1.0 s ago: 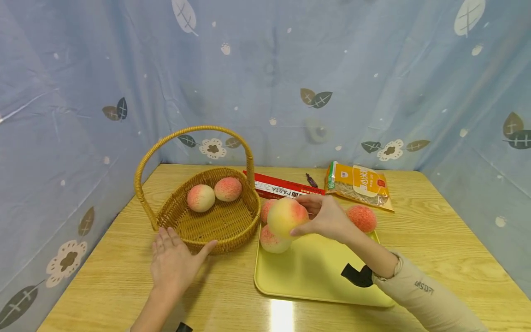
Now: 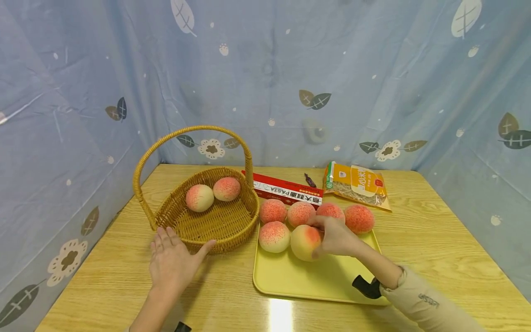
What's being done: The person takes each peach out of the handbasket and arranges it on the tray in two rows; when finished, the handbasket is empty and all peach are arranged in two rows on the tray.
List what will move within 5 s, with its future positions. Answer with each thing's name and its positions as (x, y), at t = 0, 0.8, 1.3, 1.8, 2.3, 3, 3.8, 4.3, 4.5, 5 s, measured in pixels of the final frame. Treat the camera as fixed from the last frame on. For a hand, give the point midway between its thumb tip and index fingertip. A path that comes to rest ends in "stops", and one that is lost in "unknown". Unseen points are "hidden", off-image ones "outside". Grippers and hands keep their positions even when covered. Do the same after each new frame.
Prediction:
right hand: (312, 244) (311, 249) (307, 244) (289, 222) (262, 209) (230, 188) (222, 187) (229, 198) (229, 200) (222, 192)

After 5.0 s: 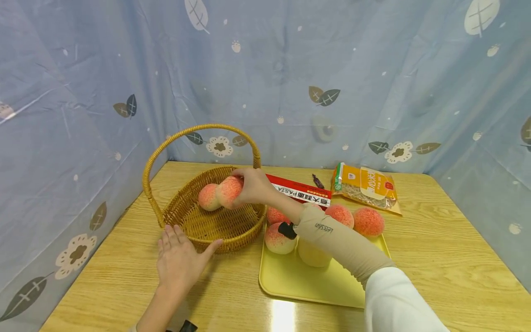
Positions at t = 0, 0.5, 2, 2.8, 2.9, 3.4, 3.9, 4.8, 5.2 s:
red-speckled peach: (231, 192) (247, 205) (286, 240) (338, 238) (343, 239) (353, 247) (350, 249) stops
right hand: (230, 192) (247, 204) (290, 242) (341, 239) (347, 239) (356, 250) (350, 250) (336, 221) (290, 205)

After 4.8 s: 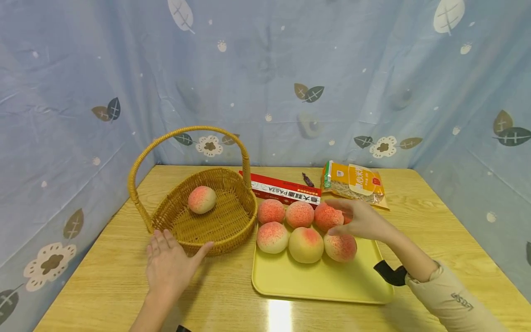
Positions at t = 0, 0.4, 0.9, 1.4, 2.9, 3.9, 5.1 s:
pale peach with pink speckles: (202, 199) (202, 199) (202, 199) (202, 199) (195, 203) (244, 217) (315, 221)
right hand: (327, 218) (281, 205) (229, 190) (200, 180) (195, 203) (245, 218) (320, 220)

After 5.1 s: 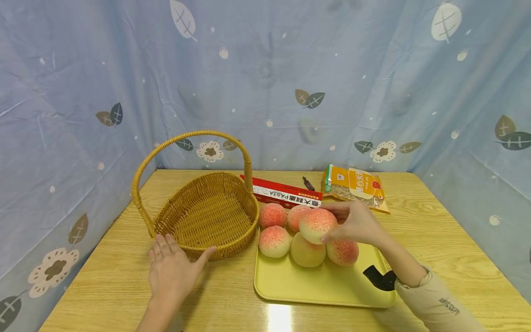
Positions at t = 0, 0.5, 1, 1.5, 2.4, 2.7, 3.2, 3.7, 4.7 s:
pale peach with pink speckles: (318, 226) (338, 228) (347, 225) (356, 224) (363, 224) (361, 224) (361, 225) (374, 228) (372, 247)
right hand: (322, 225) (341, 226) (352, 222) (361, 222) (370, 224) (369, 223) (371, 222) (382, 224) (373, 244)

